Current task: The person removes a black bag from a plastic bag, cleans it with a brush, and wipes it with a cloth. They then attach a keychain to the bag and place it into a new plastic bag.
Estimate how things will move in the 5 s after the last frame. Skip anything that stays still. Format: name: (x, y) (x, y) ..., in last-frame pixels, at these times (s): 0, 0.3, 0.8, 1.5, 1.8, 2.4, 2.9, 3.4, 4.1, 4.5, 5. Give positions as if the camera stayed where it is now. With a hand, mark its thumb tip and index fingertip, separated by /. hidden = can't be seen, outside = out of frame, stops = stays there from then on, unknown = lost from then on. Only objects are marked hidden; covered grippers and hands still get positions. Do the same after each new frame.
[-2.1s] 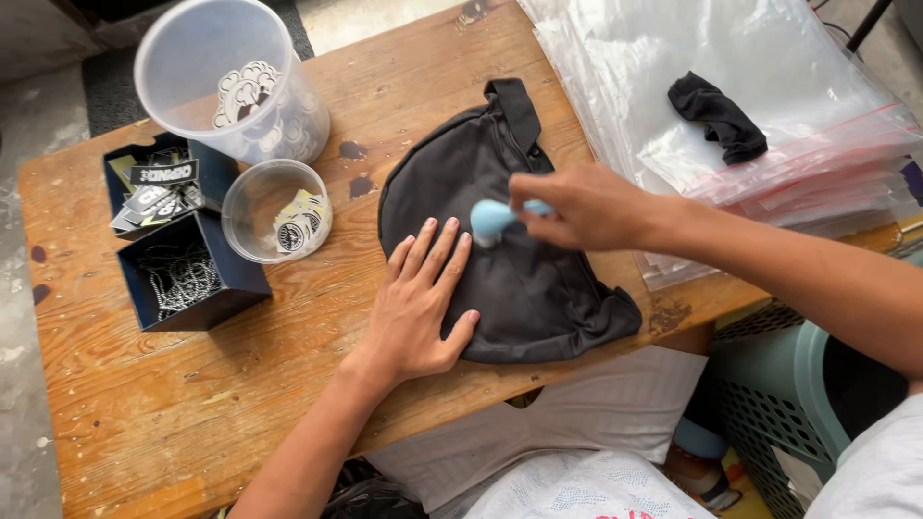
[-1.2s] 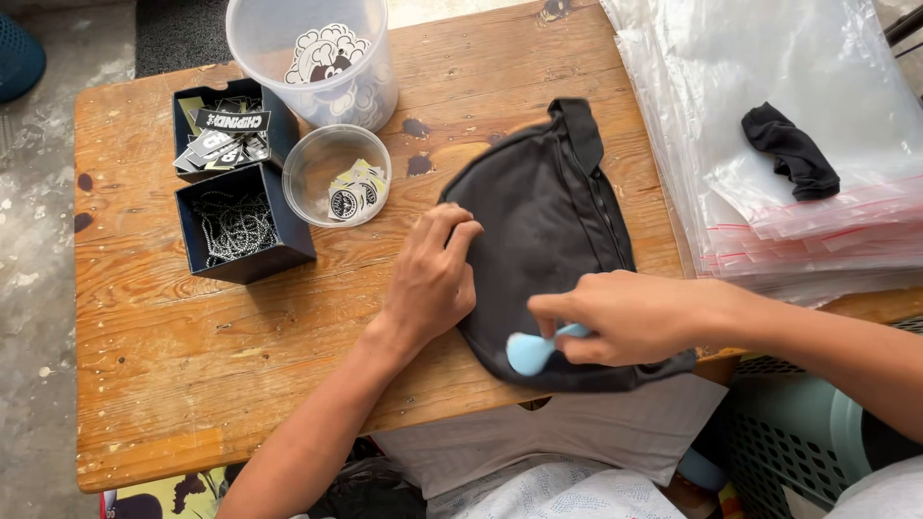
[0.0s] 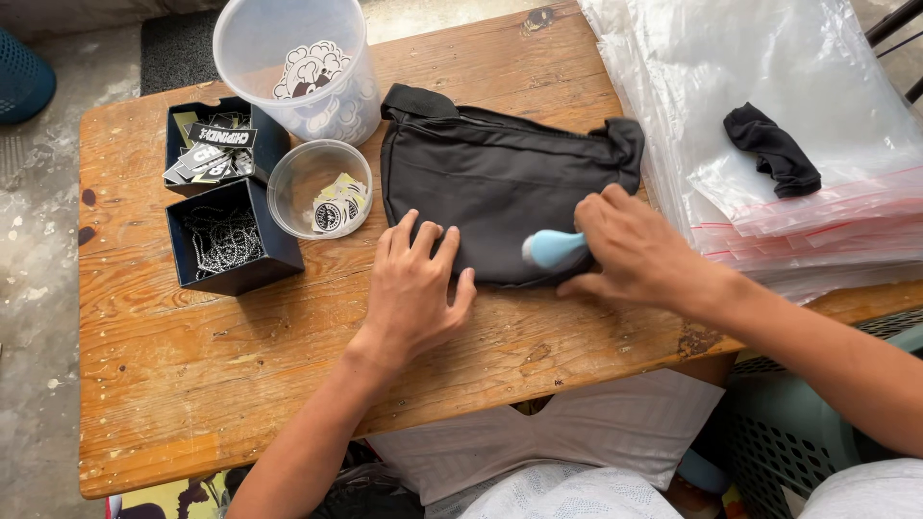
black waist bag: (502, 187) (511, 171) (518, 182) (525, 185) (530, 179) (533, 177) (526, 212) (542, 225) (589, 140) (530, 217) (529, 246)
light blue brush: (568, 248) (587, 224) (621, 251) (675, 207) (702, 194) (701, 198) (638, 242) (596, 103) outside (514, 391) (537, 268)
left hand: (466, 276)/(453, 235) (489, 283)/(505, 252) (543, 269)/(534, 273) (545, 265)/(540, 253) (521, 232)/(520, 240) (512, 217)/(512, 234) (502, 277)/(506, 274) (470, 288)/(458, 267) (474, 263)/(485, 231) (407, 229)/(471, 219) (477, 271)/(472, 262)
right hand: (568, 292)/(584, 232) (607, 243)/(609, 210) (622, 254)/(629, 233) (663, 211)/(665, 215) (644, 235)/(673, 208) (668, 227)/(692, 214) (644, 249)/(653, 235) (590, 143)/(631, 113) (652, 28)/(721, 7) (540, 332)/(552, 343) (544, 281)/(554, 254)

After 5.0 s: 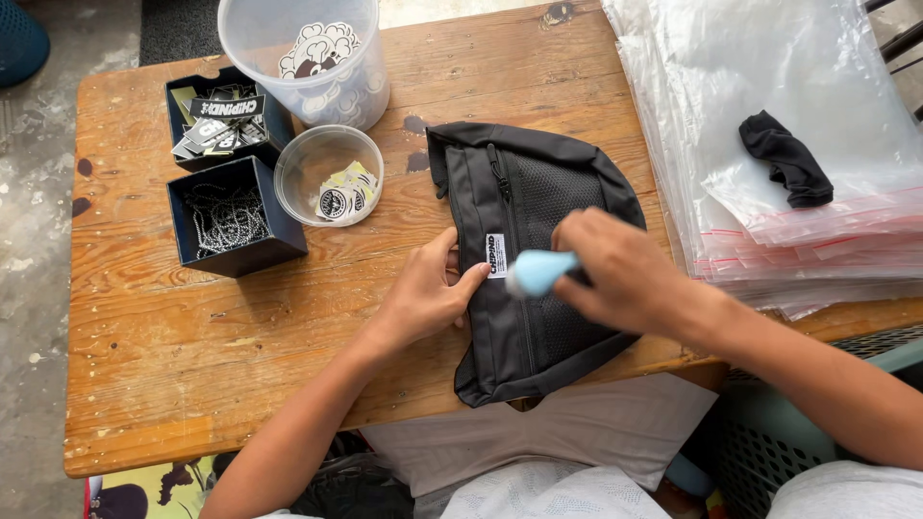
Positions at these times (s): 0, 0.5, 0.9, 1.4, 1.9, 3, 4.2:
black waist bag: (537, 245) (596, 274) (605, 177) (522, 230) (526, 257) stops
light blue brush: (549, 268) (564, 96) (843, 50) (669, 257) (737, 76) (684, 75) (684, 75)
left hand: (485, 267)/(480, 258) (505, 282)/(514, 248) (486, 260)/(492, 223) (496, 282)/(493, 218) (504, 286)/(509, 238) (211, 218)/(210, 258) (291, 185)/(253, 139)
right hand: (551, 281)/(564, 254) (555, 161)/(562, 118) (738, 94)/(816, 110) (697, 262)/(706, 298) (762, 89)/(746, 76) (321, 86)/(350, 51) (301, 54)/(301, 42)

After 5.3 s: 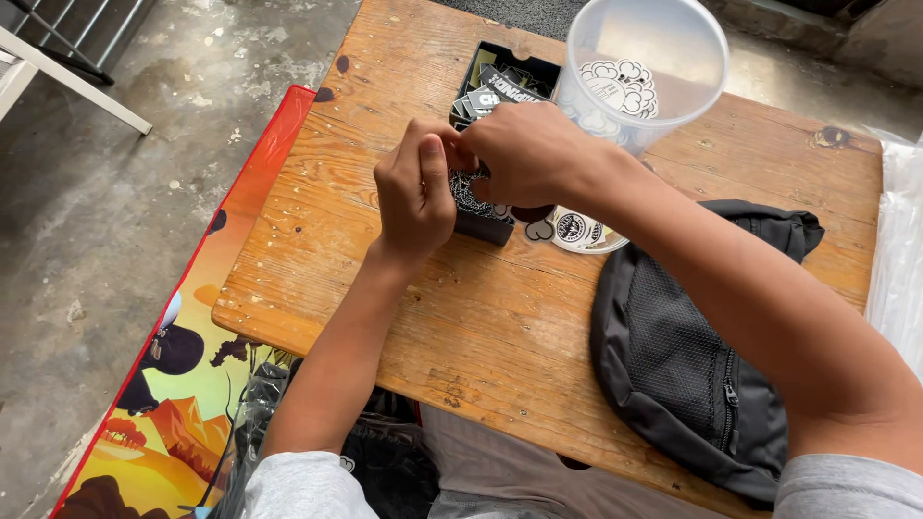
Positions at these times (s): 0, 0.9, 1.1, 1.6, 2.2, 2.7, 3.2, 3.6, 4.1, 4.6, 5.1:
skull and crossbones keychain tag: (531, 215) (534, 190) (523, 199) (518, 195) (637, 127) (813, 245) (904, 431) (784, 382) (768, 373) stops
silver ball chain: hidden hidden hidden hidden (516, 112) (662, 140) (916, 350) (852, 428) (822, 416) (819, 418) (819, 427)
left hand: (431, 139)/(460, 144) (421, 145)/(452, 133) (419, 151)/(447, 135) (427, 148)/(450, 136) (447, 170)/(459, 147) (623, 249)/(612, 162) (880, 428)/(866, 426) (777, 371)/(777, 359) (759, 356)/(767, 347) (765, 365)/(777, 357) (767, 368)/(779, 359)
right hand: (480, 187)/(483, 170) (474, 181)/(478, 174) (476, 191)/(473, 186) (469, 184)/(495, 179) (557, 51)/(555, 68) (706, 101)/(729, 127) outside (866, 364)/(858, 360) (810, 379)/(805, 367) (807, 376)/(794, 375) (805, 382)/(790, 378)

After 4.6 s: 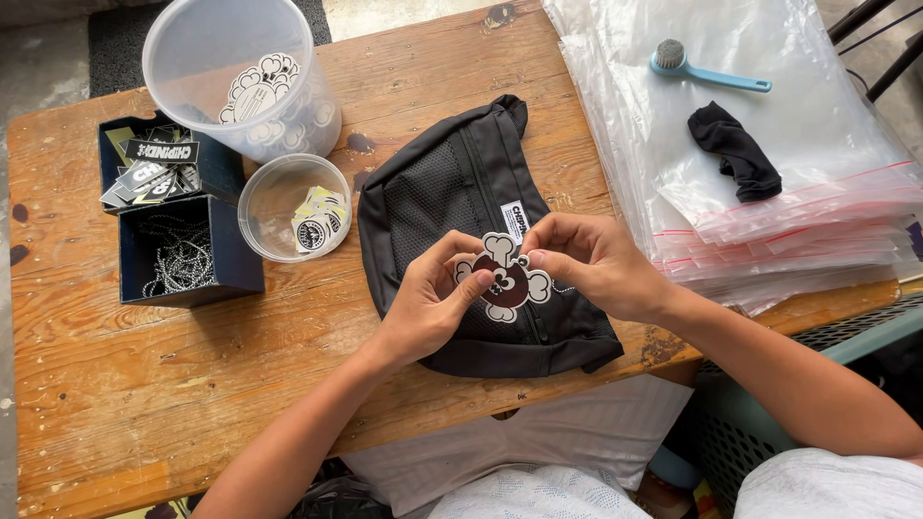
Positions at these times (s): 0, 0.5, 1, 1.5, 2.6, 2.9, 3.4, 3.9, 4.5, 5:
skull and crossbones keychain tag: (502, 278) (498, 278) (498, 277) (502, 284) (524, 308) (537, 313) (537, 313) (537, 313) (553, 310) (540, 295)
silver ball chain: (557, 283) (559, 291) (558, 299) (527, 274) (561, 297) (557, 291) (559, 279) (571, 280) (579, 290) (599, 300)
left hand: (488, 268)/(497, 254) (489, 270)/(498, 255) (485, 268)/(493, 253) (496, 277)/(498, 266) (507, 295)/(522, 264) (548, 330)/(560, 263) (548, 275)/(568, 261) (561, 290)/(562, 281) (560, 300)/(561, 302) (599, 307)/(609, 293)
right hand: (527, 255)/(524, 258) (527, 261)/(520, 264) (531, 255)/(514, 252) (526, 272)/(515, 265) (570, 286)/(567, 286) (568, 284)/(563, 281) (566, 281)/(562, 279) (579, 273)/(576, 273) (610, 282)/(601, 287) (604, 304)/(593, 306)

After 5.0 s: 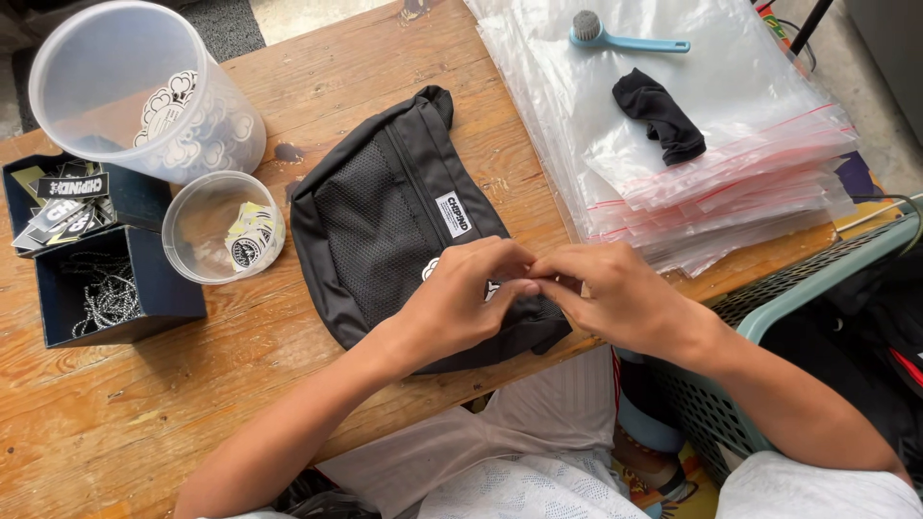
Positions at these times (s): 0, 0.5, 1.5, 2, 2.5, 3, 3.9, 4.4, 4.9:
silver ball chain: (531, 277) (544, 306) (532, 294) (529, 265) (534, 274) (533, 269) (518, 274) (519, 280) (546, 288)
left hand: (531, 284)/(539, 268) (533, 306)/(527, 305) (524, 292)/(514, 302) (512, 270)/(526, 270) (518, 274)/(533, 274) (520, 271)/(524, 273) (526, 283)/(543, 278) (531, 286)/(537, 281) (534, 287)/(537, 282)
right hand: (538, 281)/(527, 284) (558, 307)/(551, 307) (540, 298)/(529, 295) (546, 285)/(544, 283) (554, 270)/(548, 272) (552, 261)/(546, 272) (547, 256)/(537, 263) (551, 282)/(549, 286) (559, 299)/(569, 306)

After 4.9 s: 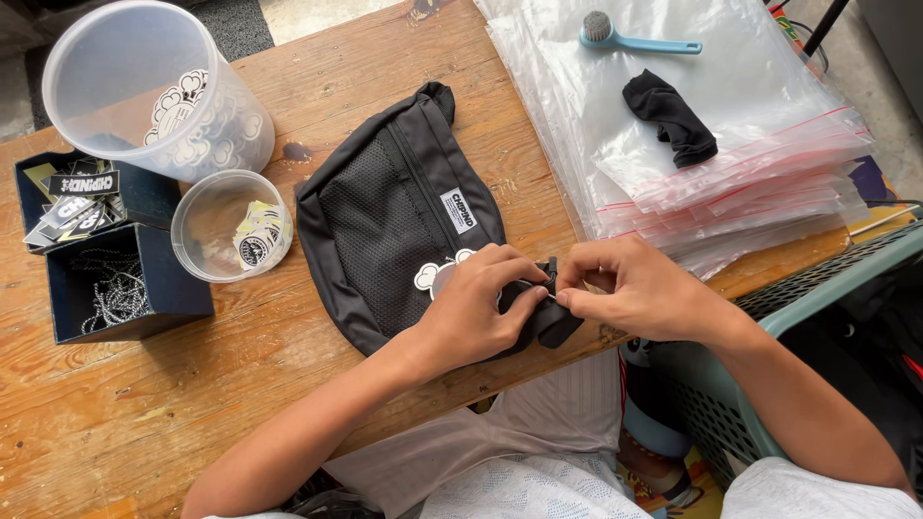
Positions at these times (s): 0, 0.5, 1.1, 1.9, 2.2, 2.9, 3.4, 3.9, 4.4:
skull and crossbones keychain tag: (447, 278) (447, 278) (447, 278) (447, 278) (447, 278) (496, 292) (495, 294) stops
silver ball chain: (552, 293) (547, 287) (511, 285) (522, 279) (520, 279) stops
left hand: (540, 291)/(543, 286) (535, 278)/(549, 262) (493, 278)/(491, 271) (517, 273)/(525, 272) (516, 272)/(523, 274) (510, 276)/(510, 277) (510, 281)/(512, 276) (512, 268)/(533, 257) (510, 271)/(511, 279)
right hand: (565, 303)/(575, 311) (558, 297)/(569, 303) (541, 275)/(538, 283) (531, 261)/(523, 250) (526, 264)/(515, 255) (524, 271)/(516, 273) (527, 272)/(523, 272) stops

